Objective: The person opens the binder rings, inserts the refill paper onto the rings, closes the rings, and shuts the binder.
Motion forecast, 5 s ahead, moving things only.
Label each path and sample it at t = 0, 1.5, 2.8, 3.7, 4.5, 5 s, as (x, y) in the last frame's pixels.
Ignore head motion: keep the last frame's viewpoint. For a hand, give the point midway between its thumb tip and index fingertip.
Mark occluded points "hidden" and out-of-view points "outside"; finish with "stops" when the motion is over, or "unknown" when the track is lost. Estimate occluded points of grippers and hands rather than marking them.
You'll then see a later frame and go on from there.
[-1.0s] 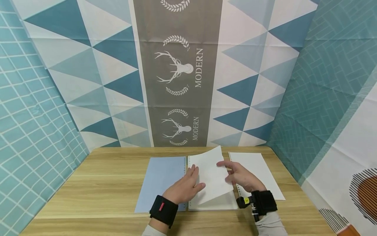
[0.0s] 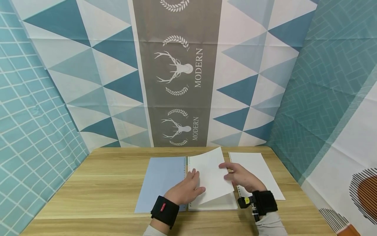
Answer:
left hand: (199, 182) (190, 191) (187, 203) (186, 205) (188, 204) (192, 197)
right hand: (219, 173) (221, 176) (218, 181) (218, 181) (227, 175) (261, 177)

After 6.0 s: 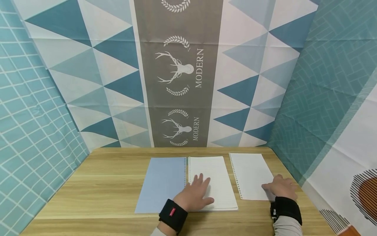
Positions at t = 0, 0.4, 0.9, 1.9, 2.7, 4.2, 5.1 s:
white punched refill sheet: (254, 175) (256, 176) (258, 177) hidden (253, 170) (233, 155) (227, 155)
left hand: (209, 191) (237, 219) outside (250, 226) (248, 224) (214, 181) (206, 177)

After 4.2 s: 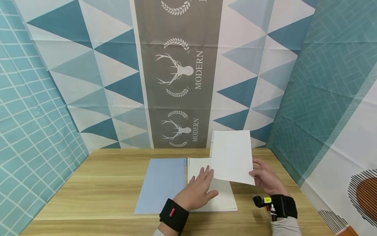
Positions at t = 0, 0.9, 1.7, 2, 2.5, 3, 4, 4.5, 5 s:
white punched refill sheet: (232, 156) (226, 155) (227, 159) (227, 161) (227, 160) (229, 166) (228, 162) (225, 162) (221, 163)
left hand: (213, 181) (205, 177) (205, 179) (204, 179) (205, 180) (209, 182) (207, 181) (205, 176) unknown
right hand: (247, 168) (240, 168) (240, 168) (239, 169) (239, 170) (238, 170) (242, 170) (240, 169) (236, 170)

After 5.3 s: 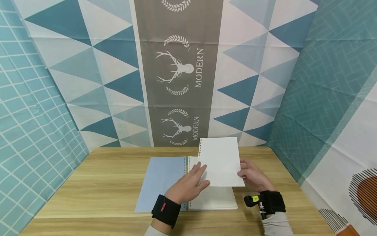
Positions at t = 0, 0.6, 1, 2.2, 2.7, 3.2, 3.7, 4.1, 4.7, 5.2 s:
white punched refill sheet: (220, 161) (218, 164) (214, 171) (214, 176) (213, 176) (212, 174) (210, 174) (210, 175) (209, 173) (211, 176)
right hand: (235, 169) (233, 169) (229, 169) (227, 174) (226, 174) (225, 174) stops

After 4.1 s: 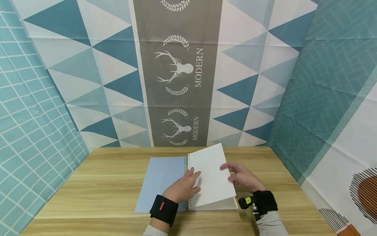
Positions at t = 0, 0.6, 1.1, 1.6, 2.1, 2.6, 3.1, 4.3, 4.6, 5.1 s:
left hand: (197, 182) (197, 184) (195, 188) (196, 189) (197, 184) (193, 166) (193, 170) (186, 205) (187, 204) (190, 202)
right hand: (222, 175) (222, 173) (222, 175) (222, 175) (223, 175) (223, 175) (223, 175) (220, 176) (203, 186) (185, 200)

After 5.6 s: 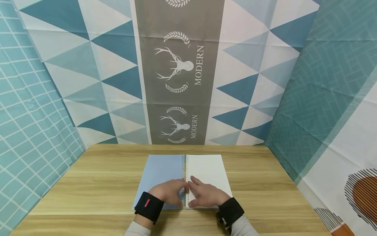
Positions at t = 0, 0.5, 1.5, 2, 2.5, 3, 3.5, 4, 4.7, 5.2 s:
left hand: (181, 204) (180, 203) (185, 201) (183, 201) (182, 194) (183, 194) (183, 194) (182, 193) (182, 168) (182, 169)
right hand: (184, 195) (185, 195) (182, 194) (184, 193) (188, 186) (187, 187) (187, 187) (187, 187) (184, 170) (182, 169)

